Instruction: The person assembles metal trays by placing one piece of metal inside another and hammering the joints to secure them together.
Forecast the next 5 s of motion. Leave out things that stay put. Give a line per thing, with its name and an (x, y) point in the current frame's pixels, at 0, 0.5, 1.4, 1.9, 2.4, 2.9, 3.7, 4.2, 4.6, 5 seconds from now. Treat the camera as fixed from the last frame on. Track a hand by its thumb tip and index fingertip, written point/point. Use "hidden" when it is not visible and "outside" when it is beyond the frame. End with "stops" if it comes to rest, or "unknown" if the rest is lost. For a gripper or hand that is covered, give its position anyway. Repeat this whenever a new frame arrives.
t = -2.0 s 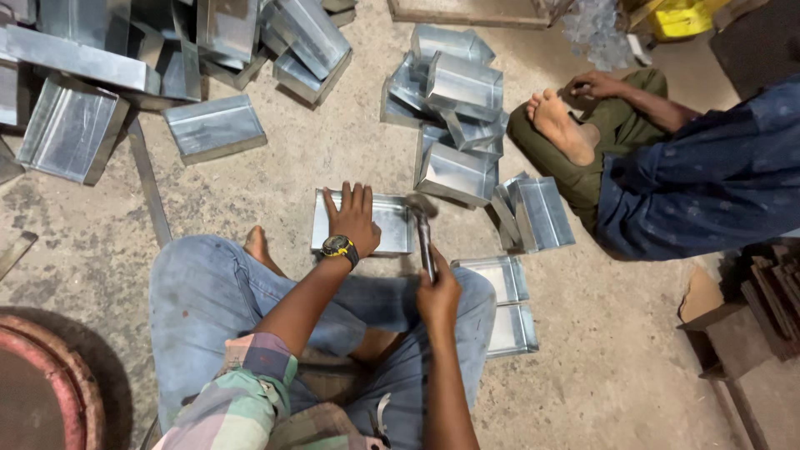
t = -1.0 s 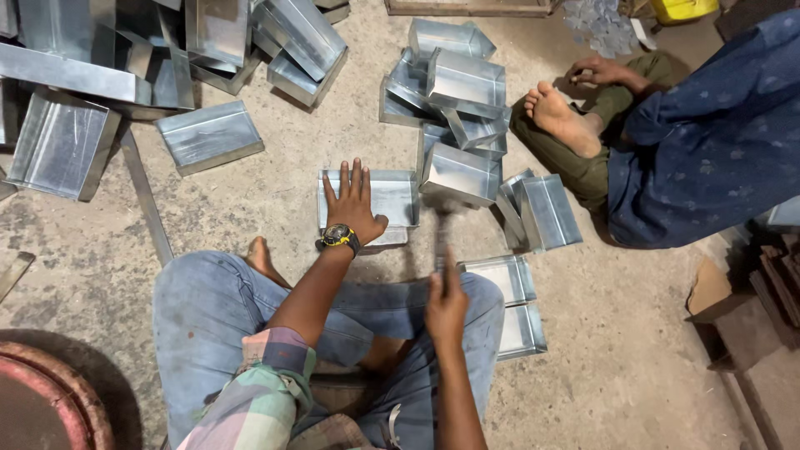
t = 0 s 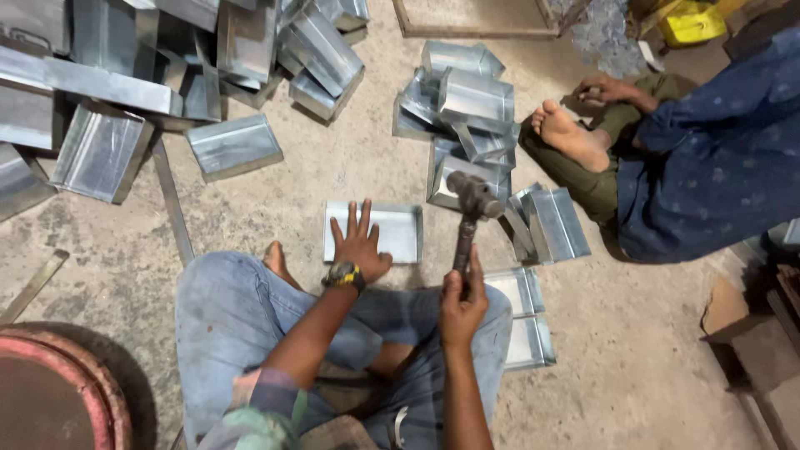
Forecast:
ball-peen hammer: (468, 230) (465, 246) (466, 251) (474, 228) (414, 214) (479, 216) (465, 234) (400, 231) (389, 235) (416, 230)
rectangular sheet-metal tray: (372, 233) (369, 238) (375, 216) (411, 203) (411, 202) (371, 220) (375, 215) (381, 212) (378, 212) (373, 214)
left hand: (388, 258)/(375, 224) (375, 209)/(380, 193) (383, 226)/(384, 204) (373, 223)/(371, 200) (374, 230)/(368, 209) (377, 212)/(381, 199) (348, 230)/(315, 199) (334, 237)/(325, 206) (337, 235)/(325, 206) (324, 225)/(322, 208)
right hand: (454, 278)/(472, 255) (457, 281)/(467, 261) (459, 291)/(469, 267) (470, 285)/(498, 239) (416, 265)/(424, 228) (472, 264)/(487, 231) (449, 284)/(474, 253) (392, 283)/(408, 253) (385, 280)/(397, 256) (407, 269)/(422, 243)

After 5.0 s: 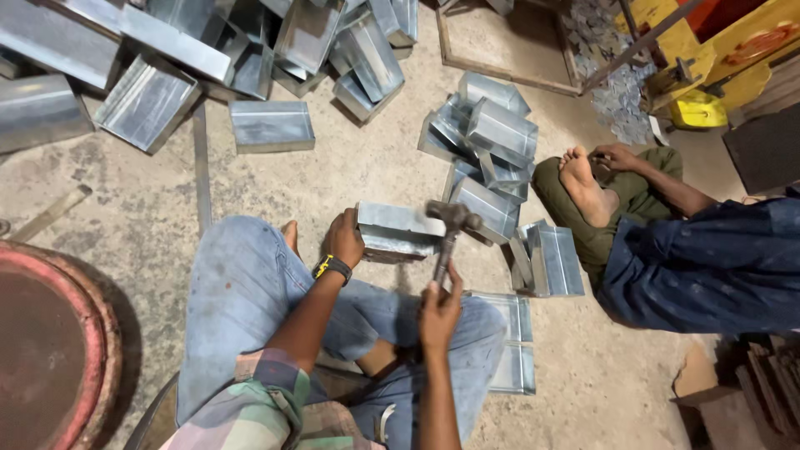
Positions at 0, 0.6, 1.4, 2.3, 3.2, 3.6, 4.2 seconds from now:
ball-peen hammer: (446, 247) (490, 246) (488, 239) (493, 231) (474, 259) (485, 256) (525, 266)
rectangular sheet-metal tray: (401, 226) (415, 229) (429, 225) (396, 223) (409, 227) (401, 219) (386, 232)
left hand: (354, 227)/(357, 211) (410, 213)/(410, 207) (379, 232)/(385, 204) (382, 214)/(389, 201) (401, 205)/(401, 200) (367, 218)/(363, 187) (388, 219)/(392, 213)
right hand: (431, 281)/(448, 261) (485, 281)/(503, 254) (481, 286)/(497, 252) (492, 277)/(507, 243) (472, 296)/(483, 266) (477, 297)/(491, 268) (512, 310)/(533, 281)

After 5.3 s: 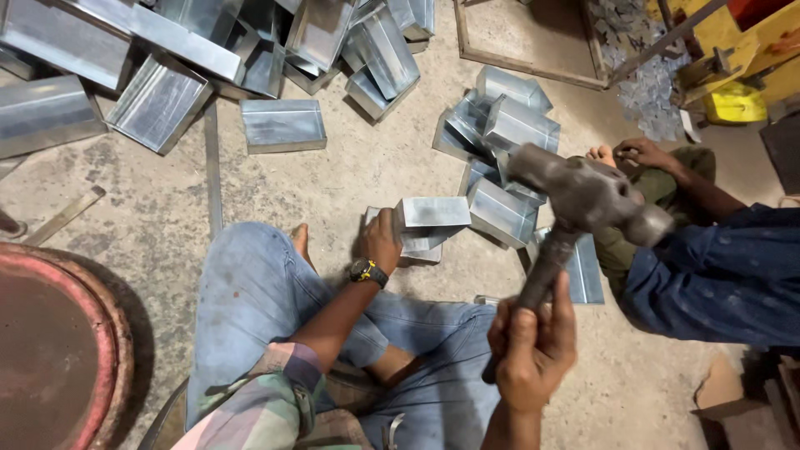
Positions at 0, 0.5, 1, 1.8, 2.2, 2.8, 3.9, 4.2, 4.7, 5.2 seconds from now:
ball-peen hammer: (552, 256) (448, 225) (511, 250) (486, 276) (475, 266) (516, 219) (436, 238) (419, 245) (443, 251) (488, 278)
rectangular sheet-metal tray: (432, 216) (428, 212) (390, 229) (402, 229) (415, 249) (428, 225) (431, 220) (429, 222) (423, 214) (417, 216)
left hand: (392, 230)/(390, 212) (392, 231)/(387, 208) (399, 228)/(407, 210) (356, 230)/(345, 215) (371, 242)/(366, 250) (380, 235)/(370, 217) (372, 233)/(371, 213) (375, 236)/(369, 212) (371, 220)/(366, 195) (404, 209)/(410, 195)
right hand: (522, 312)/(558, 274) (443, 274)/(455, 234) (498, 300)/(518, 269) (464, 321)/(488, 294) (454, 313)/(480, 284) (493, 259)/(534, 225) (435, 270)/(445, 237) (416, 273)/(430, 245) (436, 283)/(458, 256) (473, 304)/(494, 286)

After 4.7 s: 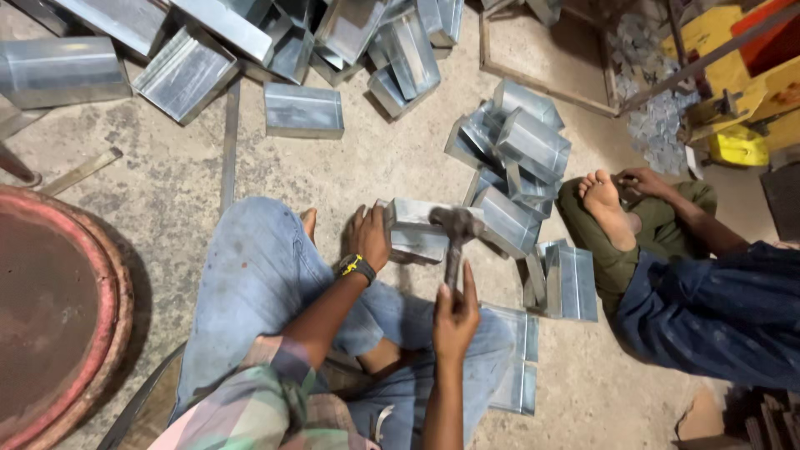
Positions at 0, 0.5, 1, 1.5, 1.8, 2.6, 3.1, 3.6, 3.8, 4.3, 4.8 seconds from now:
ball-peen hammer: (454, 256) (494, 289) (484, 289) (466, 263) (474, 253) (431, 241) (436, 238) (457, 249) (462, 244) (561, 273) (508, 276)
rectangular sheet-metal tray: (435, 221) (431, 221) (408, 225) (376, 217) (382, 228) (403, 279) (403, 278) (399, 280) (397, 274) (432, 234) (419, 233)
left hand: (384, 223)/(382, 199) (420, 213)/(427, 200) (406, 200)/(390, 206) (379, 200)/(365, 188) (387, 200)/(372, 190) (399, 275)/(398, 277) (399, 276)/(396, 277) (396, 274)/(389, 274) (398, 276)/(388, 275) (395, 222)/(404, 200) (388, 224)/(398, 203)
right hand: (444, 287)/(468, 262) (478, 313)/(499, 297) (471, 311)/(492, 293) (463, 284)/(477, 258) (472, 280)/(484, 252) (433, 268)/(441, 235) (437, 260)/(446, 230) (457, 277)/(466, 251) (457, 277)/(470, 251) (547, 306)/(573, 281) (502, 310)/(518, 284)

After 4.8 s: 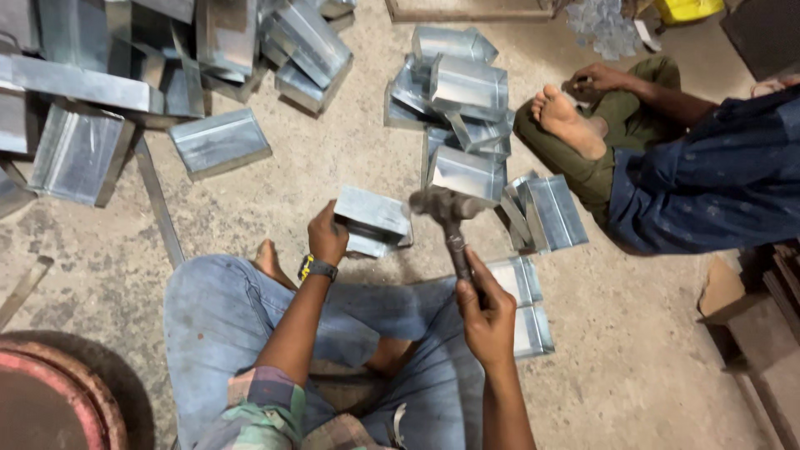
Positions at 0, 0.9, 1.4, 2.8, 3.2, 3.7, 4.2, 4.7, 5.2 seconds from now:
ball-peen hammer: (458, 246) (443, 243) (472, 248) (455, 261) (456, 259) (476, 278) (469, 270) (477, 268) (482, 270)
rectangular sheet-metal tray: (370, 220) (369, 224) (377, 225) (395, 228) (396, 225) (375, 261) hidden hidden hidden
left hand: (335, 222)/(337, 198) (336, 221)/(343, 194) (358, 227)/(332, 182) (418, 239)/(401, 186) (422, 236)/(400, 182) (368, 208)/(335, 214) outside (439, 243)/(443, 231) (466, 267)/(478, 264)
right hand: (460, 283)/(470, 251) (453, 283)/(456, 243) (472, 285)/(484, 250) (456, 297)/(468, 266) (449, 292)/(464, 261) (468, 285)/(476, 265) (459, 286)/(473, 268) (469, 290)/(481, 273) (473, 290)/(485, 274)

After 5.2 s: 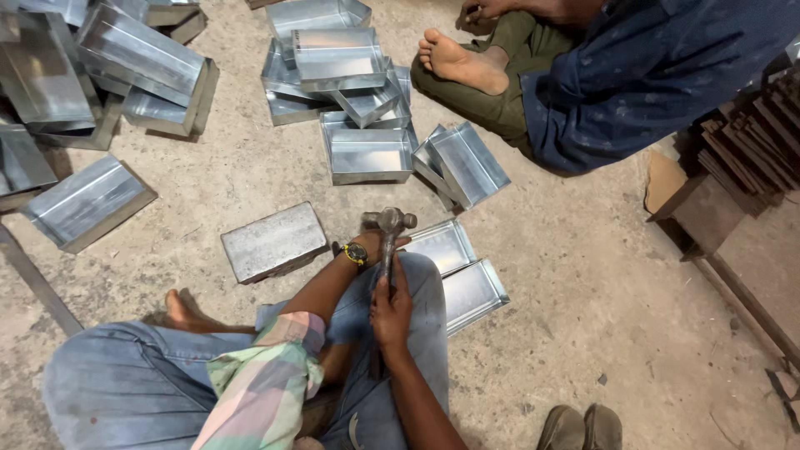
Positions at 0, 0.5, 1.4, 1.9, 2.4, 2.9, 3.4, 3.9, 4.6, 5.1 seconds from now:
ball-peen hammer: (386, 252) (399, 255) (352, 246) (338, 252) (348, 239) (344, 242) (368, 250) (344, 235) (336, 228) (343, 239)
rectangular sheet-metal tray: (436, 247) (392, 215) (262, 216) (263, 218) (268, 241) (267, 243) (266, 216) (262, 212) (265, 240) (270, 241)
left hand: (391, 246)/(404, 239) (361, 224)/(367, 212) (270, 222)/(238, 184) (272, 228)/(240, 187) (279, 254)/(246, 208) (238, 218)/(238, 202) (274, 235)/(252, 205) (271, 233)/(249, 207) (273, 259)/(251, 233) (250, 220)/(255, 221)
right hand: (379, 277)/(393, 255) (389, 279)/(403, 255) (342, 291)/(361, 256) (339, 283)/(344, 251) (333, 273)/(350, 244) (345, 271)/(356, 242) (358, 300)/(378, 265) (346, 280)/(354, 250) (322, 266)/(338, 235) (344, 278)/(352, 248)

